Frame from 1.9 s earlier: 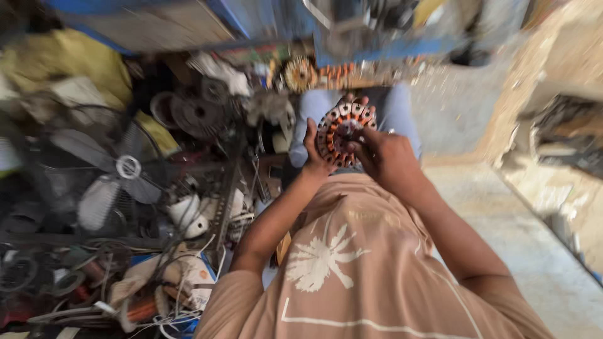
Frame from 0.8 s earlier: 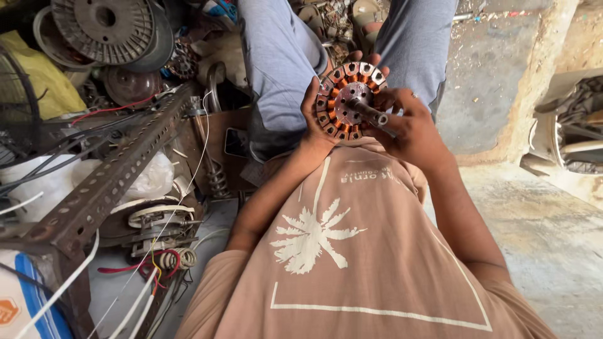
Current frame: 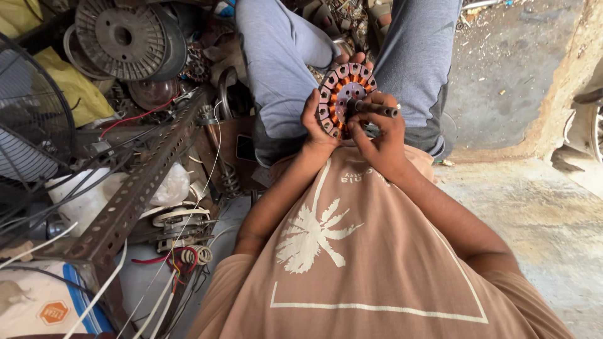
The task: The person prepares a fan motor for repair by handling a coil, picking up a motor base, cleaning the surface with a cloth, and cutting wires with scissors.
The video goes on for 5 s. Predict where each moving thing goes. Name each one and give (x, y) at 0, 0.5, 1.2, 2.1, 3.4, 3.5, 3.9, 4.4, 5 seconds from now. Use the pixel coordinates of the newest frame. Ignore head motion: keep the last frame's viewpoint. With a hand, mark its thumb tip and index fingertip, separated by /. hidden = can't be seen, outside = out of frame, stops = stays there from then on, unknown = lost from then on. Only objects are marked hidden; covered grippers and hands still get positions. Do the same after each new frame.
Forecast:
copper-wound stator with shaft: (347, 100) (347, 95) (350, 90) (381, 83) (386, 106) (384, 108) (374, 110) (373, 109) (366, 110)
left hand: (314, 90)/(346, 64) (307, 73)/(352, 47) (316, 77)/(355, 50) (347, 88)/(350, 61) (400, 109)/(402, 102) (398, 110)/(397, 103) (392, 113)/(391, 109) (390, 111)/(397, 106) (373, 108)/(367, 105)
right hand: (355, 124)/(358, 118) (386, 87)/(391, 75) (361, 91)/(380, 68) (392, 69)/(375, 60) (371, 81)/(360, 65) (374, 80)/(366, 63) (376, 83)/(367, 75) (378, 81)/(360, 74) (384, 76)/(368, 79)

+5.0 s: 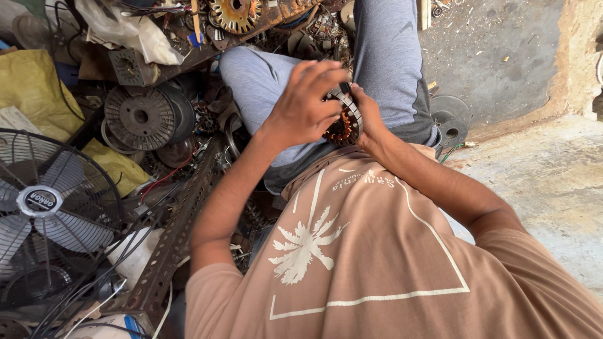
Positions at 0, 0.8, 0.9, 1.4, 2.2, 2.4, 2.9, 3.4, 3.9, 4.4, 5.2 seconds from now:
copper-wound stator with shaft: (341, 119) (360, 106) (363, 100) (351, 88) outside outside outside outside outside outside outside
left hand: (337, 116)/(331, 115) (331, 127)/(326, 122) (342, 132)/(338, 126) (341, 130)/(334, 120) (265, 133)/(274, 120) (259, 133)/(270, 118) (344, 100)/(332, 73) (238, 168)/(229, 167) (247, 183)/(233, 194) (251, 183)/(230, 198) (250, 176)/(221, 189)
right hand: (353, 83)/(339, 90) (352, 92)/(338, 91) (350, 99)/(334, 95) (354, 75)/(340, 69) outside outside (353, 93)/(330, 79) outside outside (375, 58)/(377, 57) (344, 30)/(348, 6)

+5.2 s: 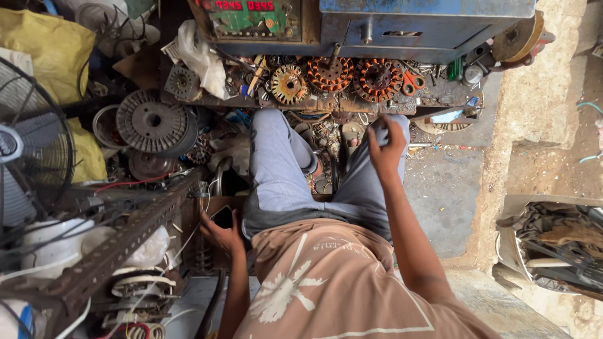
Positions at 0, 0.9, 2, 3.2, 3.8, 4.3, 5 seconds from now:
copper-wound stator with shaft: (378, 79) (367, 156) (389, 204) (364, 200) (373, 193) (380, 186) (363, 165)
gray ribbed plastic spool (motor base): (153, 121) (153, 121) (344, 171) (365, 197) (360, 202) (370, 185) (346, 185)
left hand: (236, 210)/(201, 211) (153, 148)/(154, 158) (313, 169)/(315, 160) (354, 174)/(360, 162) (357, 176)/(352, 168) (370, 160)/(373, 151) (340, 147)/(340, 135)
right hand: (373, 128)/(382, 115) (392, 143)/(390, 144) (414, 182)/(406, 181) (537, 99)/(538, 91) (539, 103)/(545, 97) (413, 184)/(401, 171) (404, 150)/(391, 141)

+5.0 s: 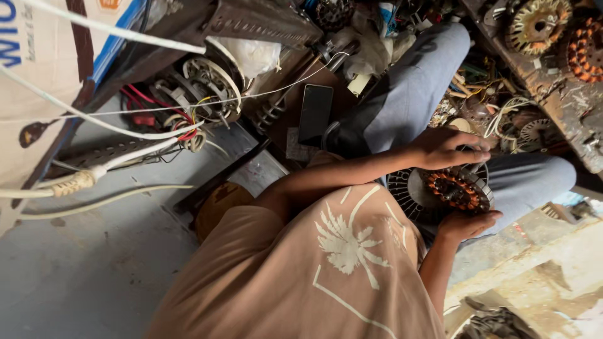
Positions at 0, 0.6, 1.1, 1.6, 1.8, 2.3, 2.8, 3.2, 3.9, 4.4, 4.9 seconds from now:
copper-wound stator with shaft: (459, 190) (469, 188) (469, 189) (459, 174) (471, 189) (466, 207) (483, 226) (480, 223) (477, 225) (471, 222) (468, 227)
crumpled white plastic bag: (363, 52) (363, 52) (363, 52) (363, 52) (363, 52) (363, 52) (363, 52) (363, 52) (366, 39) (345, 32) (335, 32)
left hand: (482, 160)/(484, 148) (488, 159)/(487, 149) (486, 156)/(485, 151) (479, 141)/(480, 140) (492, 143)/(501, 140) (367, 37)/(361, 27) (384, 84)/(382, 79) (376, 61)/(375, 58) (344, 58)/(343, 56) (321, 25)/(320, 20) (359, 42)/(356, 32)
right hand: (503, 216)/(497, 196) (513, 212)/(501, 183) (513, 213)/(498, 191) (497, 198)/(489, 173) (490, 195)/(488, 170) (564, 249)/(556, 221) (555, 225)/(531, 208) (548, 214)/(529, 203) (544, 219)/(523, 210) (540, 218)/(521, 207) (524, 209)/(507, 212)

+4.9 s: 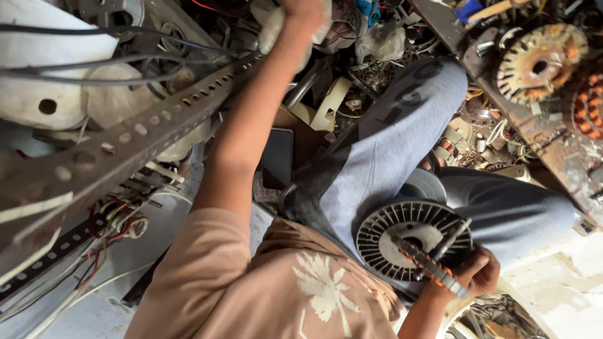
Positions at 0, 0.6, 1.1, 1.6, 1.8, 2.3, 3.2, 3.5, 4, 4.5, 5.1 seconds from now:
copper-wound stator with shaft: (430, 266) (423, 266) (435, 255) (402, 280) stops
thin white plastic bag (cloth): (382, 40) (391, 23) (402, 1) (348, 229) (345, 322) outside outside outside outside outside outside
crumpled white plastic bag: (281, 33) (287, 2) stops
left hand: (323, 19)/(319, 5) (389, 50)/(384, 45) outside (264, 183)/(296, 144) (279, 330)/(341, 247) (351, 262)/(364, 246) (273, 322)/(291, 304) (242, 275)/(250, 272) outside outside outside
right hand: (486, 258)/(471, 252) (474, 233)/(468, 231) (490, 250)/(493, 247) (388, 335)/outside (353, 286)/(404, 269) outside outside outside outside outside outside

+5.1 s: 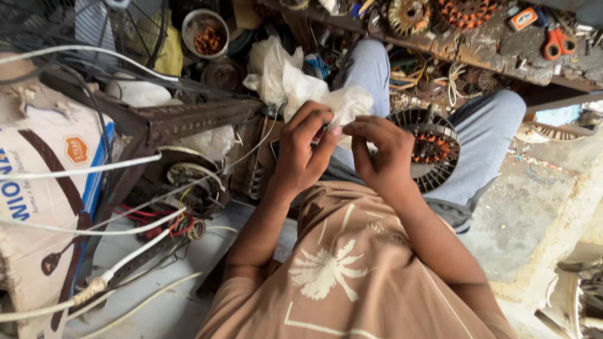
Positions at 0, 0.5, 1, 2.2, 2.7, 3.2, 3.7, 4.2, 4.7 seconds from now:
thin white plastic bag (cloth): (325, 102) (320, 98) (309, 113) (402, 97) (345, 125) (323, 133) (316, 137) (334, 159) (330, 146)
left hand: (337, 125)/(333, 121) (351, 135)/(344, 130) (358, 148)/(352, 142) (307, 108)/(321, 90) (289, 112)/(270, 77) (279, 110)/(267, 90) (275, 113)/(272, 104) (340, 132)/(338, 117) (332, 125)/(332, 115)
right hand: (358, 134)/(349, 127) (352, 137)/(353, 120) (341, 156)/(337, 138) (453, 104)/(422, 90) (391, 124)/(371, 118) (357, 128)/(336, 129) (342, 132)/(329, 137) (343, 156)/(340, 154) (346, 142)/(340, 135)

